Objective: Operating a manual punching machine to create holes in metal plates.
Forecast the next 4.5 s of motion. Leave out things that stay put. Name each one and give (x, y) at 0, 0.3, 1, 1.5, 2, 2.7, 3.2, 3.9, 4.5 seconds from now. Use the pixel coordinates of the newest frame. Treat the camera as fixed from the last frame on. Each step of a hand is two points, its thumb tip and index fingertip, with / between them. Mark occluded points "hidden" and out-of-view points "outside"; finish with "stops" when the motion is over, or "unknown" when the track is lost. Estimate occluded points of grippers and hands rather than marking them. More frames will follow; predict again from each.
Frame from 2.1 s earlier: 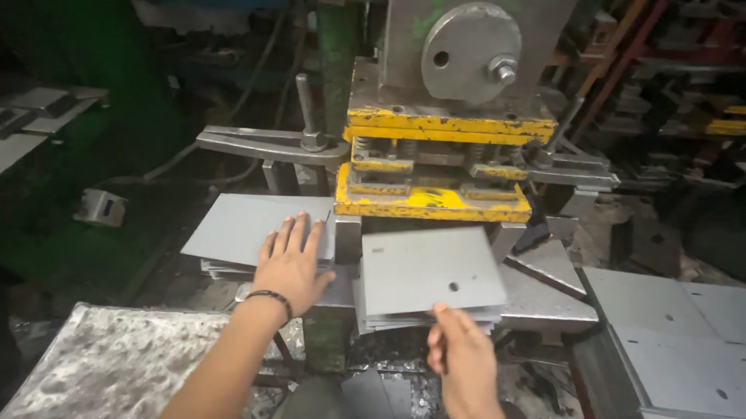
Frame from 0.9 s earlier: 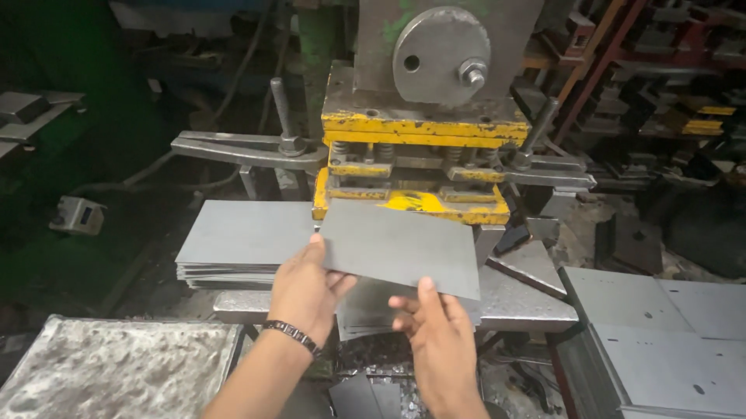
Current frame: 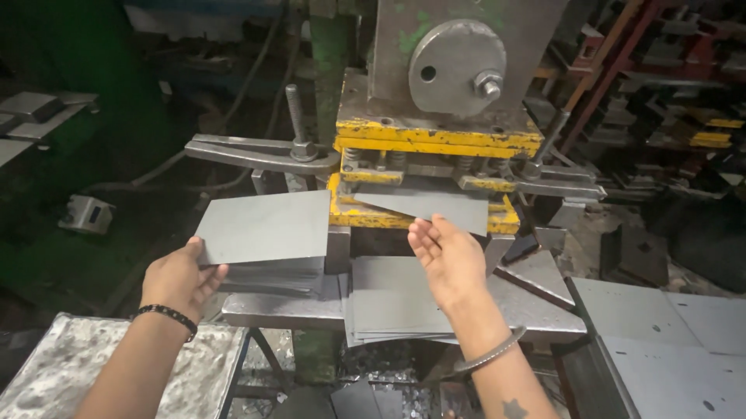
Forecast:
grey metal plate: (422, 208) (422, 200) (425, 184) hidden hidden (412, 290) stops
grey metal plate: (266, 227) (259, 235) (260, 235) (259, 235) (260, 241) (313, 238) (419, 195) (428, 187) (427, 225)
left hand: (193, 240)/(206, 248) (191, 244)/(203, 253) (198, 249)/(197, 255) (200, 247)/(199, 254) (200, 251)/(195, 257) (228, 244)/(251, 249) (337, 209)/(352, 214) (337, 280)/(295, 224) (334, 285)/(296, 222)
right hand: (441, 216)/(433, 219) (451, 210)/(445, 214) (424, 187)/(422, 194) (426, 188)/(422, 199) (428, 185)/(423, 188) (428, 331)/(420, 350) (422, 203)/(417, 209) (430, 187)/(429, 196) (433, 189)/(426, 196)

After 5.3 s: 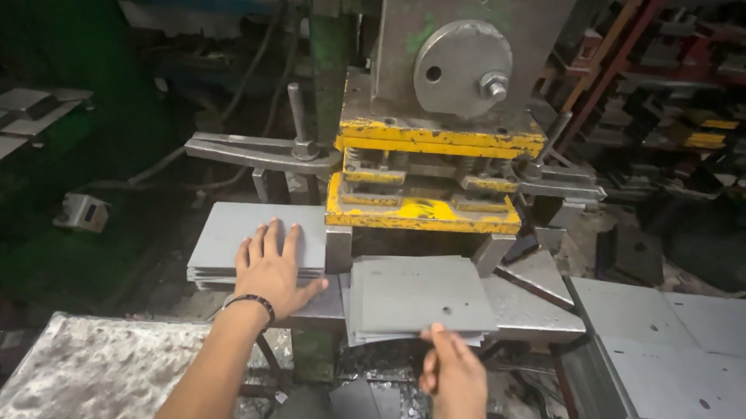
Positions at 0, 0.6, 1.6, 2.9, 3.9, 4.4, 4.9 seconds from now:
grey metal plate: (259, 235) (284, 243) (424, 194) hidden (430, 289) (401, 299) (401, 299)
grey metal plate: hidden hidden (257, 236) (257, 236) (257, 236) (302, 263) (439, 225)
left hand: (325, 285)/(291, 225) (286, 180)/(271, 186) (311, 227)/(296, 218) (333, 291)/(313, 227) (329, 282)/(312, 235) (297, 167)/(293, 181) (367, 244)/(374, 242)
right hand: (440, 328)/(430, 342) (418, 373)/(407, 387) (416, 194)/(413, 197) (429, 192)/(417, 201) (444, 329)/(437, 338) (397, 354)/(390, 375) (433, 264)/(420, 266)

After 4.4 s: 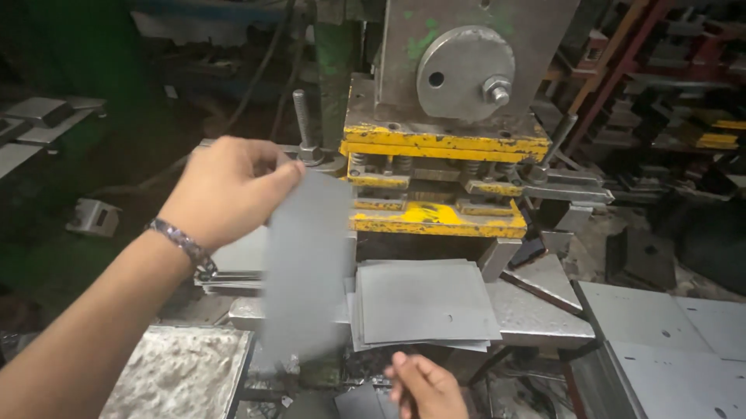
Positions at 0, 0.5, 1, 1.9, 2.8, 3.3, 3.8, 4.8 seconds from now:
grey metal plate: (305, 268) (441, 228) (427, 230) (428, 200) (423, 200) (420, 200) (420, 198) (415, 305)
grey metal plate: (242, 253) (242, 253) (242, 253) (242, 253) (242, 253) (242, 253) (242, 253) (275, 259)
left hand: (300, 173)/(295, 187) (370, 248)/(377, 246) (362, 249)/(367, 249) (340, 296)/(305, 233) (337, 298)/(307, 232) (333, 299)/(304, 231) (332, 299)/(304, 231) (289, 225)/(271, 222)
right hand: (402, 358)/(394, 379) (435, 268)/(422, 270) (431, 266)/(424, 273) (426, 197)/(422, 210) (427, 197)/(424, 207) (430, 198)/(431, 199) (434, 192)/(435, 196) (438, 351)/(431, 380)

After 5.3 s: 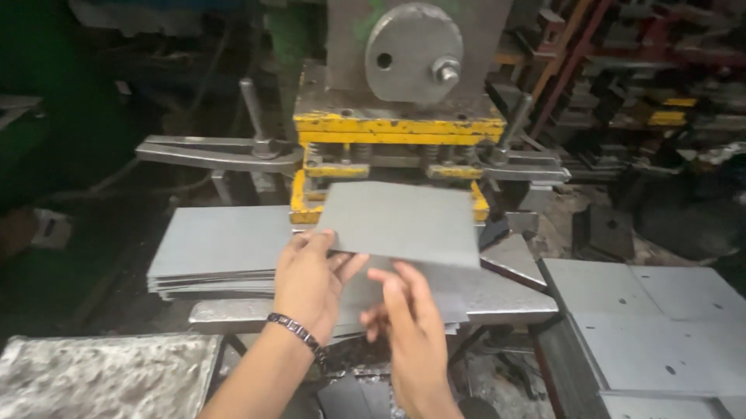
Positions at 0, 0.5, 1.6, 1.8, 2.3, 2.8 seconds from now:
grey metal plate: (399, 223) (387, 193) (383, 189) (382, 188) hidden hidden
left hand: (328, 233)/(330, 231) (286, 218)/(286, 214) (273, 255)/(243, 224) stops
right hand: (397, 284)/(392, 263) (382, 197)/(379, 198) (389, 189)/(386, 193) (388, 187)/(385, 196) (390, 187)/(381, 199) (389, 190)/(384, 192)

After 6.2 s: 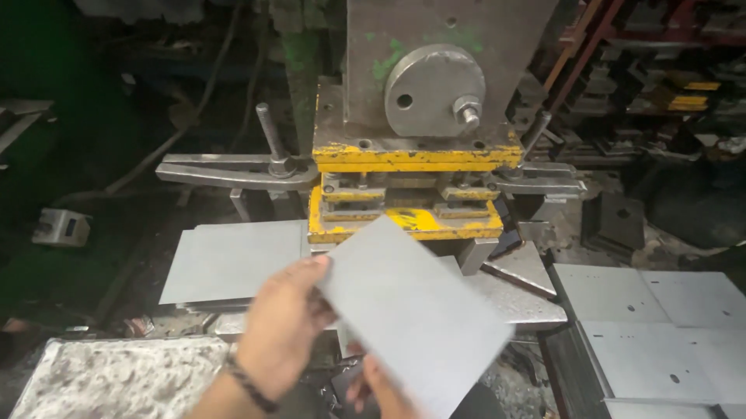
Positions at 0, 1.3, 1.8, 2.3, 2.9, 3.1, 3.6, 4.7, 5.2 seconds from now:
grey metal plate: (414, 314) (414, 209) (412, 214) (409, 221) (389, 319) stops
grey metal plate: (233, 262) (233, 262) (233, 262) (233, 262) (211, 283) (358, 311) (401, 225) (410, 211) (415, 228)
left hand: (318, 258)/(334, 261) (319, 310)/(287, 248) (316, 309)/(286, 247) (317, 305)/(285, 246) (286, 277)/(276, 270) (302, 233)/(310, 240) (328, 240)/(333, 237) (330, 313)/(295, 247) (329, 312)/(296, 245)
right hand: (398, 376)/(388, 360) (407, 208)/(400, 221) (410, 207)/(402, 209) (418, 224)/(417, 230) (414, 345)/(409, 373) (384, 367)/(380, 360) (402, 239)/(395, 245) (410, 206)/(402, 218) (410, 202)/(409, 206)

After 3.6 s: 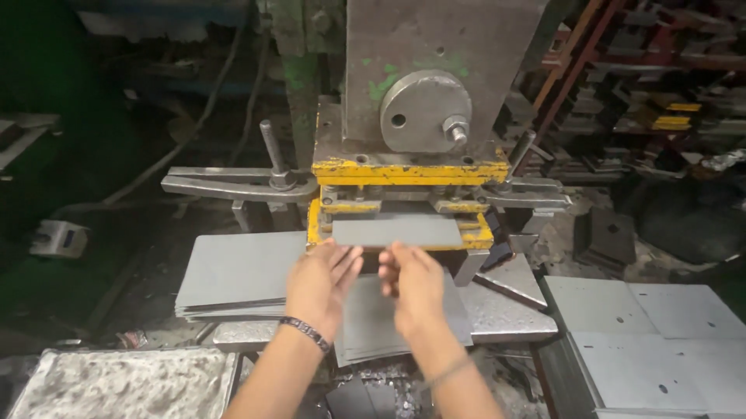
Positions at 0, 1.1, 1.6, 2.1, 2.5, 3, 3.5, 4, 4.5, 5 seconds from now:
grey metal plate: (396, 230) (405, 217) (408, 230) (414, 254) (416, 306) (387, 317) stops
grey metal plate: (242, 269) (242, 269) (242, 269) (242, 269) (253, 280) (424, 304) (417, 232) (403, 215) (400, 219) (397, 223)
left hand: (327, 245)/(332, 242) (328, 317)/(296, 252) (327, 316)/(296, 251) (324, 306)/(293, 250) (291, 306)/(288, 267) (312, 247)/(323, 246) (342, 257)/(341, 248) (300, 259)/(282, 244) (320, 314)/(291, 254) (322, 313)/(291, 255)
right hand: (397, 245)/(391, 250) (405, 214)/(398, 225) (406, 211)/(405, 215) (414, 290)/(412, 303) (409, 333)/(403, 352) (373, 360)/(368, 345) (410, 235)/(403, 240) (402, 213)/(397, 222) (407, 214)/(398, 223) (413, 224)/(413, 231)

